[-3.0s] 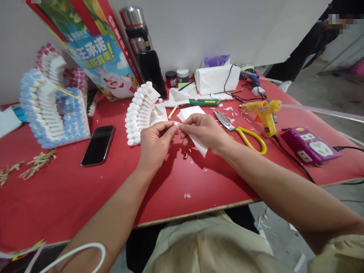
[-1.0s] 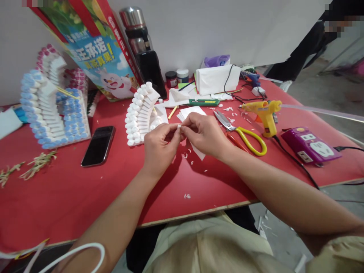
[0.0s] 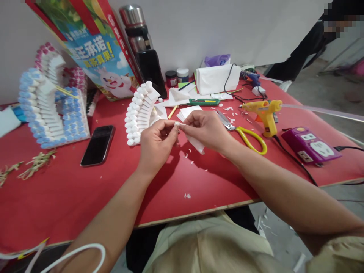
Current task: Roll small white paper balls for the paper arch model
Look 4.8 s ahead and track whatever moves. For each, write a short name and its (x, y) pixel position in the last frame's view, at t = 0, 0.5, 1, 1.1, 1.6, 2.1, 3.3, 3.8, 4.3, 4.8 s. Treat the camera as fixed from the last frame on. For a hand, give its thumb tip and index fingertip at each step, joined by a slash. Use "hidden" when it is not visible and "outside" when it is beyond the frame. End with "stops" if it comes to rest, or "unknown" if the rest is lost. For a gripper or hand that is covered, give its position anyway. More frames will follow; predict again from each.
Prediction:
white tissue piece with rolled tip: (192, 140) (192, 140) (193, 139) (193, 140) (194, 137) (190, 136) (194, 142) (188, 126) (192, 130) (191, 132)
left hand: (180, 127)/(180, 127) (180, 128)/(183, 125) (182, 129)/(184, 125) (181, 128)/(185, 126) (180, 125)/(182, 126) (181, 126)/(183, 126) (186, 133)/(185, 130) (184, 128)/(181, 129) stops
right hand: (176, 127)/(186, 130) (183, 124)/(188, 132) (182, 128)/(185, 132) (181, 127)/(186, 132) (176, 125)/(185, 128) (182, 129)/(187, 137) (184, 130)/(188, 138) (181, 129)/(185, 132) (180, 116)/(182, 128) (181, 127)/(185, 128)

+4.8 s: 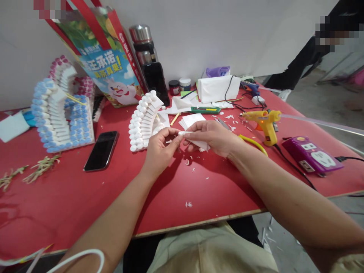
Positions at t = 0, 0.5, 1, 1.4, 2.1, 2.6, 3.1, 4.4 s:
white tissue piece with rolled tip: (193, 140) (193, 139) (192, 140) (189, 134) (191, 138) (187, 135) (183, 135) (184, 140)
right hand: (183, 135)/(188, 136) (185, 129)/(186, 135) (183, 133)/(185, 134) (182, 135)/(187, 138) (182, 132)/(187, 135) (182, 137)/(186, 138) (185, 138)/(185, 142) (184, 141)/(186, 147)

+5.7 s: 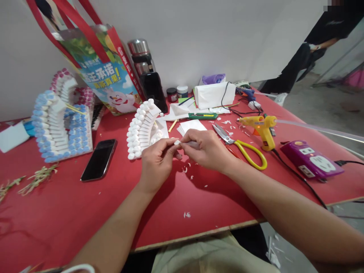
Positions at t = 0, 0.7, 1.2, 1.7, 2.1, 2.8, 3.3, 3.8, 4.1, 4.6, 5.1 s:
white tissue piece with rolled tip: (181, 143) (180, 144) (191, 148) (187, 150) (187, 148) (181, 143) (186, 143) (183, 145) (185, 146) (187, 143) (186, 142)
right hand: (184, 147)/(183, 150) (183, 147)/(184, 150) (186, 121)/(184, 141) (180, 142)/(185, 147) (179, 144)/(183, 148) (186, 145)/(184, 149) (183, 145)/(184, 148) (180, 148)/(180, 150) (180, 149)/(182, 152) (181, 144)/(184, 148) (184, 146)/(187, 149)

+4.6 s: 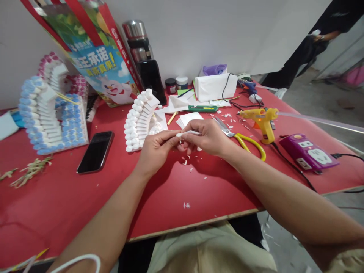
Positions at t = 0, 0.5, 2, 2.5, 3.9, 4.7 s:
white tissue piece with rolled tip: (187, 134) (186, 134) (178, 134) (184, 133) (178, 135) (183, 136)
left hand: (183, 136)/(186, 133) (185, 135)/(182, 136) (181, 136)/(180, 138) stops
right hand: (181, 136)/(184, 139) (184, 137)/(186, 141) (184, 136)/(185, 138) (182, 137)/(182, 134) (185, 137)/(184, 141) (177, 129)/(181, 137)

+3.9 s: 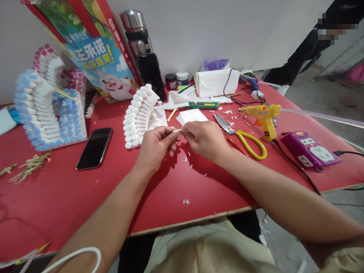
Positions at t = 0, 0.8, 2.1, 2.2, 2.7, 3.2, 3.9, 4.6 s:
white tissue piece with rolled tip: (177, 131) (183, 133) (178, 132) (179, 133) (179, 134) (181, 132) (184, 131) (186, 134)
left hand: (180, 133)/(179, 136) (179, 132)/(179, 134) (180, 134)/(178, 132) (181, 137)/(177, 134) (184, 138)/(183, 133) (180, 133)/(183, 128) (180, 132)/(178, 131) (179, 132)/(178, 134)
right hand: (185, 134)/(184, 138) (177, 126)/(181, 133) (183, 133)/(184, 137) (182, 135)/(184, 138) (182, 135)/(184, 138) (180, 132)/(186, 134) (185, 136)/(181, 132) (182, 132)/(183, 120)

